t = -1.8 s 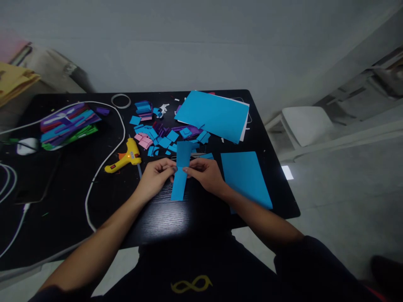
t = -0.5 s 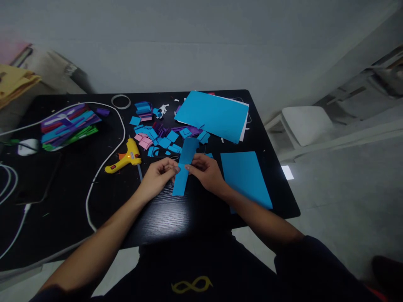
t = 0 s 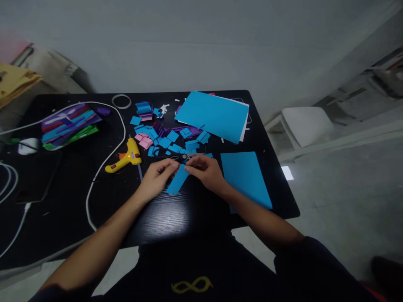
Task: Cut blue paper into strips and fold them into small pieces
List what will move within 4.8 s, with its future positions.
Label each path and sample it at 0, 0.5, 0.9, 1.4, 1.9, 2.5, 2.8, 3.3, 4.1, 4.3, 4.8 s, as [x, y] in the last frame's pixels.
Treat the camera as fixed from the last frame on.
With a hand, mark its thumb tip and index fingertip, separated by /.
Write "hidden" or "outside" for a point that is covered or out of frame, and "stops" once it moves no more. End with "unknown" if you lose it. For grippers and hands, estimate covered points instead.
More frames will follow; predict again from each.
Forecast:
bunch of blue paper strips: [178, 180] [183, 171] [186, 161] [184, 158] [185, 158] [185, 158] [184, 158] [185, 158] [182, 165] [176, 183] [175, 193]
left hand: [181, 165]/[180, 171] [182, 170]/[180, 172] [176, 164]/[173, 162] [175, 164]/[170, 160] [172, 161]/[170, 161] [172, 161]/[170, 161] [171, 161]/[170, 161] [170, 161]/[169, 161] [172, 167]/[170, 170] [179, 176]/[179, 177] [180, 173]/[177, 180]
right hand: [184, 168]/[187, 166] [189, 161]/[189, 161] [198, 151]/[198, 150] [199, 151]/[200, 150] [199, 152]/[200, 150] [199, 152]/[199, 150] [199, 152]/[200, 150] [200, 152]/[200, 151] [194, 155]/[195, 156] [184, 170]/[187, 171] [182, 176]/[184, 178]

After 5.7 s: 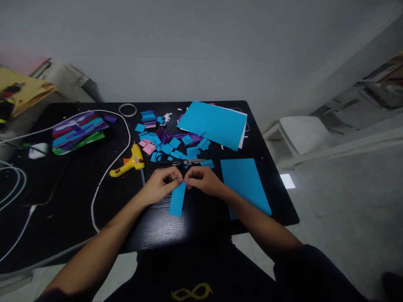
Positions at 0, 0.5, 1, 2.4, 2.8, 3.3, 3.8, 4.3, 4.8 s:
bunch of blue paper strips: [178, 199] [177, 196] [177, 188] [184, 188] [181, 186] [187, 189] [181, 193] stops
left hand: [183, 179]/[180, 184] [182, 179]/[180, 182] [176, 169]/[174, 173] [181, 170]/[179, 175] [182, 173]/[183, 168] [183, 174]/[185, 170] [184, 175]/[185, 172] [183, 175]/[182, 174] [183, 178]/[180, 175]
right hand: [184, 182]/[185, 183] [184, 180]/[184, 181] [183, 173]/[184, 175] [184, 181]/[182, 170] [184, 179]/[185, 169] [185, 176]/[185, 172] [185, 180]/[185, 177] stops

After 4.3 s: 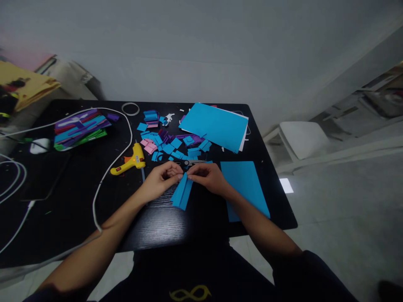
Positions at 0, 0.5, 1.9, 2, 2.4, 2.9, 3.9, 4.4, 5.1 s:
left hand: [184, 176]/[182, 174] [183, 178]/[181, 175] [177, 183]/[184, 183] [177, 182]/[184, 183] [182, 182]/[183, 179] [182, 181]/[180, 184] [183, 182]/[182, 184] [182, 186]/[188, 181] [181, 185]/[182, 182]

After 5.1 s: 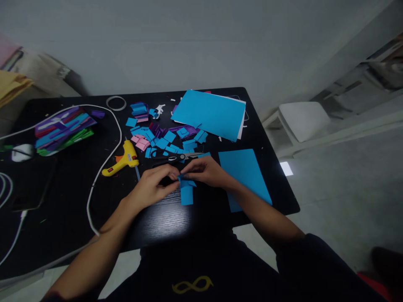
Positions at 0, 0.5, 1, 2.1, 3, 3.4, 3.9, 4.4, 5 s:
bunch of blue paper strips: [186, 189] [187, 190] [189, 192] [184, 199] [185, 200] [186, 200] [188, 204] [188, 209] [185, 201]
left hand: [179, 181]/[179, 178] [178, 182]/[178, 181] [180, 185]/[178, 182] [177, 187]/[177, 192] [177, 190]/[177, 193] [177, 190]/[178, 194] [179, 195]/[183, 195] [180, 198]/[181, 202] [178, 194]/[178, 197]
right hand: [182, 180]/[181, 174] [182, 179]/[181, 175] [184, 182]/[182, 177] [184, 187]/[180, 184] [184, 190]/[180, 188] [185, 191]/[180, 184] [187, 195]/[182, 185] [186, 201]/[182, 189] [186, 192]/[180, 182]

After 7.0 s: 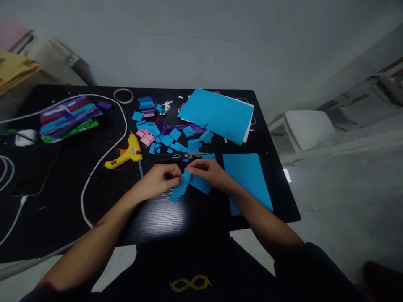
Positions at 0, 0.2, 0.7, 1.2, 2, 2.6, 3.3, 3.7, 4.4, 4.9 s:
bunch of blue paper strips: [188, 182] [187, 182] [189, 188] [190, 186] [186, 181] [189, 190] [188, 188] [187, 193] [184, 195] [179, 194]
left hand: [184, 179]/[180, 182] [186, 180]/[182, 185] [185, 183]/[181, 189] [185, 180]/[180, 188] [181, 172]/[179, 177] [181, 176]/[181, 174] [180, 181]/[185, 175] [178, 182]/[184, 178] [179, 182]/[183, 179] [179, 178]/[182, 174]
right hand: [186, 171]/[185, 172] [186, 172]/[185, 173] [185, 175]/[183, 176] [186, 173]/[184, 174] [187, 182]/[180, 183] [190, 187]/[185, 184] [190, 187]/[193, 189] [192, 188]/[194, 193] [189, 188]/[188, 195] [190, 194]/[180, 192]

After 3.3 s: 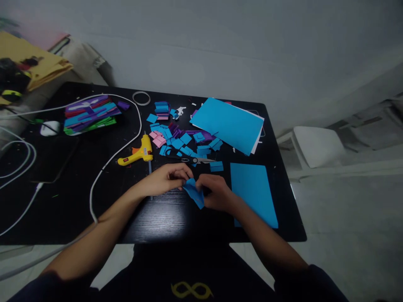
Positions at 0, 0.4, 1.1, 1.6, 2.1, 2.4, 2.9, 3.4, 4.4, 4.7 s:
bunch of blue paper strips: [194, 193] [193, 197] [189, 199] [185, 197] [182, 199] [183, 198] [186, 197] [189, 174] [186, 160] [184, 162]
left hand: [187, 185]/[192, 179] [185, 185]/[191, 182] [186, 186]/[190, 183] [186, 181]/[189, 178] [186, 182]/[189, 181] [188, 180]/[188, 177] [186, 180]/[188, 177] [183, 176]/[187, 161] [185, 168]/[188, 163] [185, 169]/[187, 169]
right hand: [196, 192]/[200, 194] [198, 193]/[200, 198] [195, 192]/[194, 200] [196, 199]/[187, 195] [188, 183]/[192, 180] [188, 182]/[193, 180] [189, 179]/[192, 180] [198, 166]/[202, 168] [195, 171]/[198, 167] [193, 171]/[196, 168]

